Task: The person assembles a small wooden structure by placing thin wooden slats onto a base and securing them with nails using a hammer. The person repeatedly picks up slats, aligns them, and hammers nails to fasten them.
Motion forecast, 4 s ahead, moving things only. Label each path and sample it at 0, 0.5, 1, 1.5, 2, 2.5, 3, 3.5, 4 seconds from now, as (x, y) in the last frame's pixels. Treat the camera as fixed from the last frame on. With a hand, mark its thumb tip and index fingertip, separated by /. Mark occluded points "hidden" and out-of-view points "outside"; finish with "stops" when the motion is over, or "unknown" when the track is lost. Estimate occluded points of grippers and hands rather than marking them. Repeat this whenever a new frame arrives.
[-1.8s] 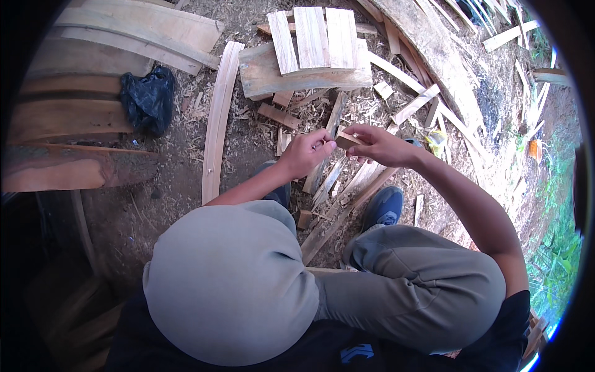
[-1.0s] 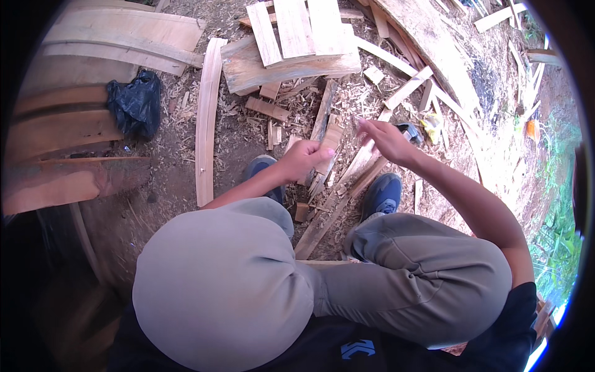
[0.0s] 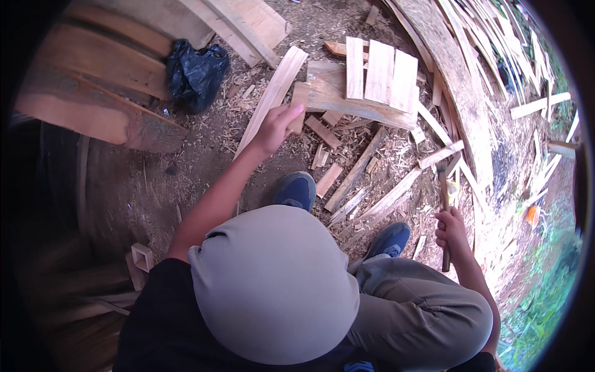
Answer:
short wooden block: (298, 104) (319, 104) (322, 102) (320, 103) (321, 105) (320, 104) (311, 101) (343, 134) (369, 165)
claw hammer with wooden handle: (444, 205) (353, 92) (355, 96) (353, 88) (352, 94) (349, 96) (393, 107) (394, 201) (398, 196)
left hand: (301, 107)/(306, 121) (322, 105)/(324, 121) (323, 104)/(330, 116) (322, 104)/(331, 115) (323, 105)/(330, 118) (321, 104)/(330, 116) (312, 104)/(323, 116) (345, 148)/(343, 144) (366, 183)/(366, 176)
right hand: (438, 214)/(440, 212) (378, 127)/(383, 122) (365, 129)/(376, 128) (361, 124)/(373, 126) (364, 125)/(376, 127) (365, 124)/(375, 126) (400, 147)/(405, 139) (408, 200)/(416, 187) (396, 162)/(395, 152)

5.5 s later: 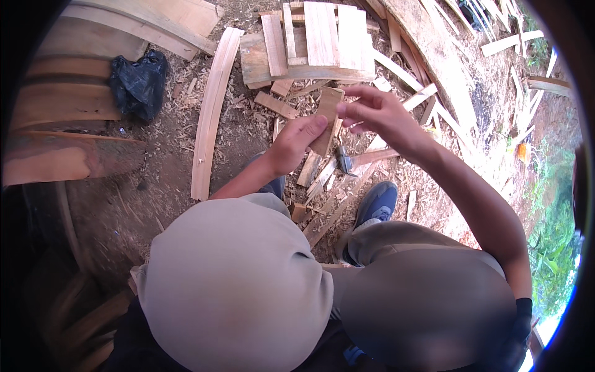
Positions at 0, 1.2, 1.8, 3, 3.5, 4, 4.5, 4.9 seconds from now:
short wooden block: (326, 118) (322, 57) (324, 50) (320, 55) (325, 53) stops
wide pale wooden slat: (351, 37) (351, 37) (351, 37) (351, 37) (351, 34) (341, 30) stops
left hand: (323, 117)/(341, 129) (306, 75)/(296, 48) (302, 56)/(299, 50) (258, 47)/(254, 49) (308, 30)/(293, 32) (307, 27)/(296, 29) (305, 27)/(293, 28) (304, 27)/(292, 32)
right hand: (343, 105)/(336, 104) (331, 66)/(331, 53) (333, 41)/(329, 42) (335, 61)/(329, 47) (359, 37)/(361, 36) (354, 35)/(356, 31) (350, 34)/(354, 31) (348, 34)/(352, 31)

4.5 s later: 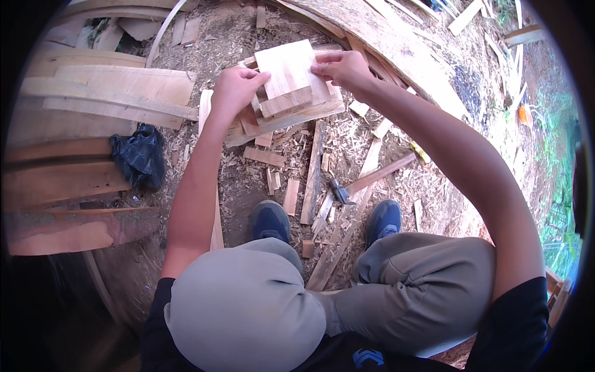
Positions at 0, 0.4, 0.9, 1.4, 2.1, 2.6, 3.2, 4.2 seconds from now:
narrow wooden slat: (248, 120) (248, 120) (248, 120) (248, 120) (248, 120) (248, 120) (248, 120) (233, 102)
left hand: (268, 76)/(259, 78) (266, 77)/(258, 84) (270, 77)/(260, 82) (273, 77)/(260, 83) (275, 76)/(260, 81) (275, 77)/(262, 81) (236, 96)/(221, 94) (225, 84)/(226, 88)
right hand: (311, 69)/(316, 64) (310, 70)/(313, 64) (299, 90)/(289, 74) (303, 101)/(294, 92) (305, 105)/(299, 94) (298, 104)/(284, 89) (299, 104)/(303, 103) (298, 105)/(301, 105)

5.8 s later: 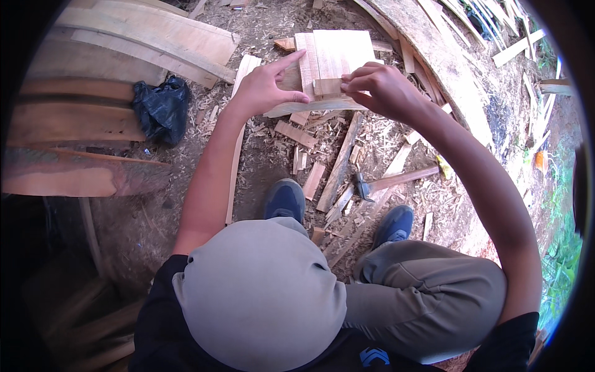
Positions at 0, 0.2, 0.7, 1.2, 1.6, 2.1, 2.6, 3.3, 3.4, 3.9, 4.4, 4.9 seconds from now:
narrow wooden slat: (308, 67) (309, 67) (309, 66) (308, 66) (310, 68) (264, 71) (300, 69) (303, 68) (304, 67) (309, 68) (312, 64) (313, 60)
left hand: (310, 105)/(302, 53) (313, 105)/(305, 53) (316, 110)/(308, 61) (324, 107)/(311, 71) (321, 111)/(310, 77) (251, 66)/(250, 61) (301, 38)/(291, 47) (301, 34)/(293, 45) (300, 32)/(293, 43) (297, 34)/(290, 40) (302, 35)/(294, 36) (301, 33)/(305, 32)

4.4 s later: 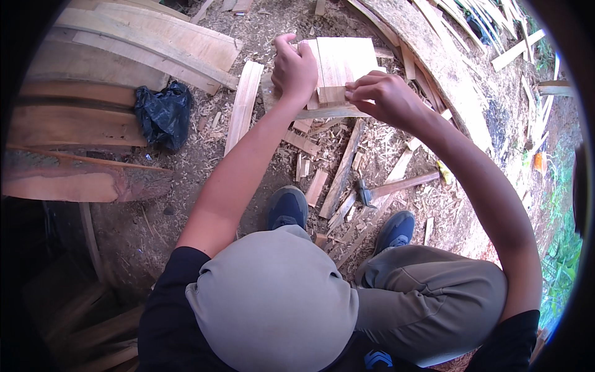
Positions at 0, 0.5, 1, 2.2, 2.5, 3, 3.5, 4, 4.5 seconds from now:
left hand: (305, 42)/(297, 43) (304, 41)/(308, 39) (274, 34)/(291, 32) (329, 42)/(319, 36) stops

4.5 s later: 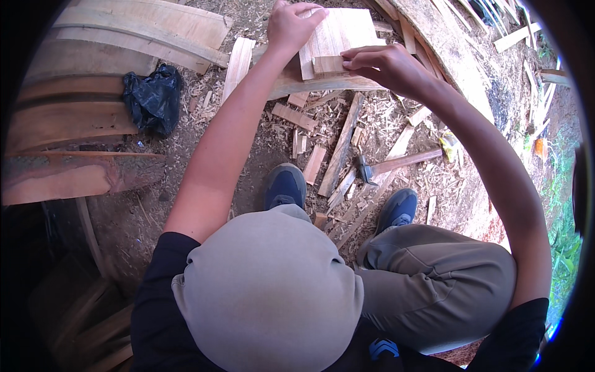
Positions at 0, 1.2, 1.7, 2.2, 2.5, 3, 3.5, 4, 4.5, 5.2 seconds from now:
right hand: (351, 71)/(347, 65) (351, 71)/(346, 66) (350, 72)/(347, 69) (352, 71)/(349, 68) (352, 71)/(348, 67) (350, 70)/(346, 66) (351, 72)/(347, 68) (351, 72)/(346, 68) (369, 64)/(353, 65) (363, 72)/(348, 67)

